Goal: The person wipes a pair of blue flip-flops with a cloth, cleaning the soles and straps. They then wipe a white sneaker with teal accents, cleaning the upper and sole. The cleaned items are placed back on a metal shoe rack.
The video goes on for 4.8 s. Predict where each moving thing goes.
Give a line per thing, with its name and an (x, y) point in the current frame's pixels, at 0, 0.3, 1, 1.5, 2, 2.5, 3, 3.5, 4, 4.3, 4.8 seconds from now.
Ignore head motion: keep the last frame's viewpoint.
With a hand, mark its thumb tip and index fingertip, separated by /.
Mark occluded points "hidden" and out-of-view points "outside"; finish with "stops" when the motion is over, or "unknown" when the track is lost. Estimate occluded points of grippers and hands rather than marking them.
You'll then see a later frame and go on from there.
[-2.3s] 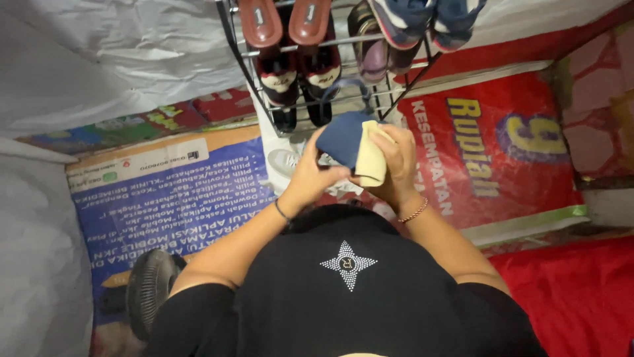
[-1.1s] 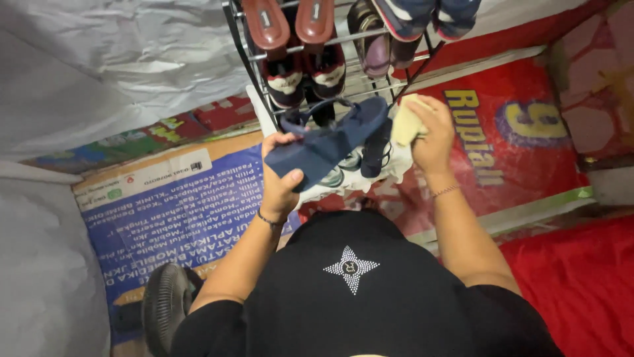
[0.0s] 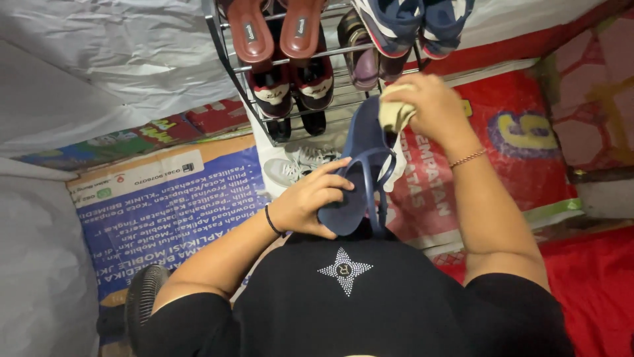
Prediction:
navy blue flip-flop: (359, 167) (355, 169) (361, 151) (370, 158) (366, 140) (357, 142) (361, 147) (373, 139) (367, 144) (376, 141) (396, 142)
pale yellow cloth: (396, 109) (392, 115) (384, 149) (412, 125) (357, 198) (353, 189) (393, 153) (456, 100) (458, 100) (463, 103) (401, 165)
left hand: (339, 243)/(344, 202) (337, 244)/(338, 203) (347, 231)/(339, 194) (352, 229)/(340, 188) (346, 164)/(323, 144) (335, 171)/(312, 147) (336, 174)/(316, 140) (329, 160)/(325, 129) (304, 170)/(305, 136) (310, 162)/(326, 133) (319, 154)/(349, 134)
right hand: (410, 115)/(387, 105) (395, 113)/(381, 102) (380, 155)/(379, 150) (413, 130)/(406, 117) (364, 196)/(353, 184) (354, 192)/(350, 172) (401, 145)/(393, 138) (433, 106)/(437, 87) (449, 108)/(442, 109) (457, 117)/(448, 110) (410, 157)/(397, 148)

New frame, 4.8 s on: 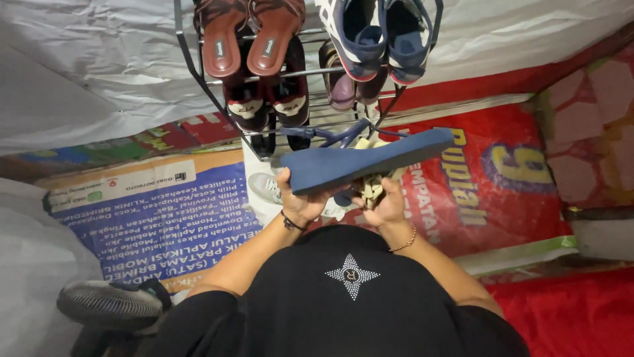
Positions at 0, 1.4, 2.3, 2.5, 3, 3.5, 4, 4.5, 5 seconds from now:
navy blue flip-flop: (362, 162) (310, 156) (318, 183) (322, 182) (315, 158) (310, 160) (319, 169) (319, 174) (311, 158)
pale yellow cloth: (371, 185) (369, 158) (370, 174) (368, 178) (359, 175) (397, 156) (361, 181) (352, 168) (369, 166)
left hand: (284, 168)/(317, 151) (276, 145)/(270, 146) (296, 204)/(303, 175) (273, 183)/(300, 164) (293, 129)/(297, 124) (277, 125)/(278, 119) (285, 130)/(291, 127) (276, 139)/(285, 133) (256, 135)/(263, 120)
right hand: (381, 178)/(369, 168) (371, 167)/(368, 154) (362, 185)/(361, 174) (364, 188)/(363, 182) (352, 187)/(351, 173) (389, 170)/(387, 156) (357, 187)/(356, 183) (346, 174)/(346, 157) (368, 177)/(359, 159)

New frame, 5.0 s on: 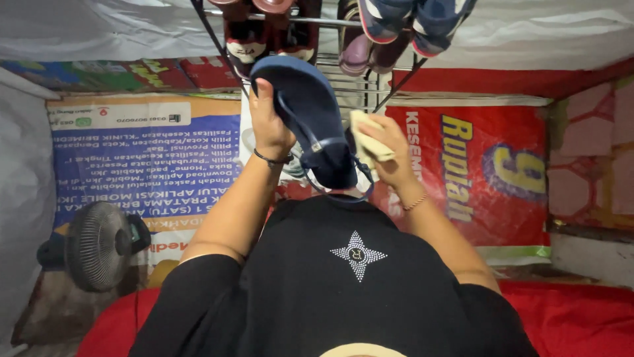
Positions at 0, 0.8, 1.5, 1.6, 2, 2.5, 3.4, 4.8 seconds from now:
navy blue flip-flop: (309, 119) (316, 141) (361, 130) (365, 123) (376, 101) (379, 95) (370, 87) (370, 87)
pale yellow cloth: (369, 139) (361, 177) (382, 188) (381, 180) (383, 134) (381, 121) (362, 183) (346, 182)
left hand: (254, 81)/(265, 66) (262, 126)/(280, 119) (336, 141)/(331, 137) (327, 145)/(324, 142) (294, 166)/(296, 166) (279, 164)/(283, 164) (305, 172)/(306, 174) (327, 159)/(313, 151)
right hand: (365, 150)/(359, 129) (346, 192)/(356, 143) (358, 175)/(369, 166) (359, 161)/(372, 158) (371, 106)/(379, 111) (375, 89)/(382, 104) (356, 179)/(355, 167) (346, 181)/(340, 164)

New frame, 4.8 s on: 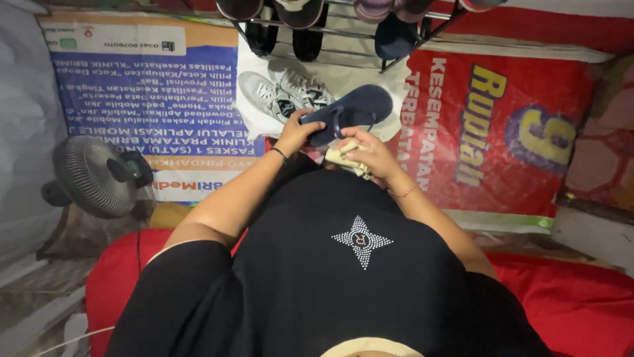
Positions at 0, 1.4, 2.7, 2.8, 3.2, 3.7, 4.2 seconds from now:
navy blue flip-flop: (346, 114) (200, 137) (270, 123) (268, 127) (247, 128) (240, 110) (308, 103)
pale yellow cloth: (347, 157) (348, 97) (331, 140) (368, 146) (314, 133) (357, 146) (340, 118)
left hand: (329, 126)/(315, 113) (224, 155)/(205, 108) (252, 136)/(256, 99) (250, 141)/(254, 104) (236, 143)/(243, 108) (243, 131)/(241, 93) (293, 125)/(293, 90)
right hand: (347, 157)/(342, 134) (339, 102)/(351, 80) (337, 148)/(331, 130) (367, 148)/(361, 129) (326, 145)/(310, 124) (333, 160)/(351, 135) (324, 136)/(326, 121)

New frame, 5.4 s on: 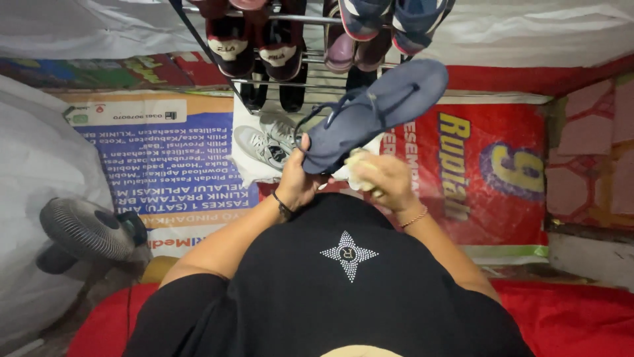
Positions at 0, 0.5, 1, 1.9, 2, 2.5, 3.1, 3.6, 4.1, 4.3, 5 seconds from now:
navy blue flip-flop: (372, 114) (356, 133) (344, 136) (346, 117) (344, 123) (344, 127) (324, 154) (358, 132) (377, 78) (383, 88) (329, 60)
pale yellow cloth: (361, 171) (450, 141) (446, 126) (343, 143) (361, 159) (374, 142) (389, 112) (438, 127) (346, 167) (393, 137) (315, 165)
left hand: (307, 133)/(328, 140) (308, 146)/(313, 128) (290, 154)/(297, 134) (274, 135)/(290, 121) (282, 135)/(295, 116) (313, 162)/(315, 134) (298, 194)/(299, 166) (282, 150)/(299, 135) (303, 146)/(312, 138) (287, 127)/(316, 136) (273, 126)/(299, 120)
right hand: (356, 189)/(348, 168) (445, 144)/(463, 124) (446, 138)/(447, 112) (338, 159)/(339, 145) (357, 168)/(360, 154) (376, 145)/(373, 128) (390, 118)/(382, 98) (440, 127)/(464, 123) (346, 171)/(362, 149) (382, 148)/(398, 125) (310, 188)/(305, 168)

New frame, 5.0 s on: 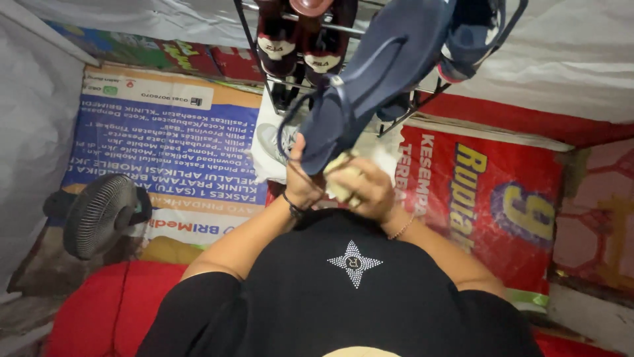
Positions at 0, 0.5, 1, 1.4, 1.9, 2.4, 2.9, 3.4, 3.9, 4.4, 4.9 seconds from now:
navy blue flip-flop: (371, 79) (378, 112) (383, 131) (379, 101) (372, 92) (383, 185) (359, 163) (350, 144) (359, 149) (356, 127) (342, 128)
pale yellow cloth: (342, 177) (378, 145) (389, 154) (361, 182) (342, 198) (407, 159) (392, 168) (407, 161) (426, 149) (403, 157) (423, 153)
left hand: (306, 132)/(332, 131) (301, 139)/(319, 116) (310, 147)/(328, 127) (305, 138)/(326, 129) (298, 125)/(323, 130) (324, 152)/(333, 177) (359, 174)/(352, 136) (313, 100)/(311, 112) (306, 117)/(322, 109) (302, 108)/(303, 88) (286, 105)/(285, 85)
right hand: (333, 198)/(332, 178) (373, 155)/(374, 133) (383, 165)/(385, 146) (358, 194)/(362, 175) (348, 207)/(335, 194) (395, 168)/(400, 144) (365, 185)/(381, 151) (400, 166)/(402, 150) (431, 146)/(413, 148) (393, 164)/(399, 148) (419, 151)/(427, 135)

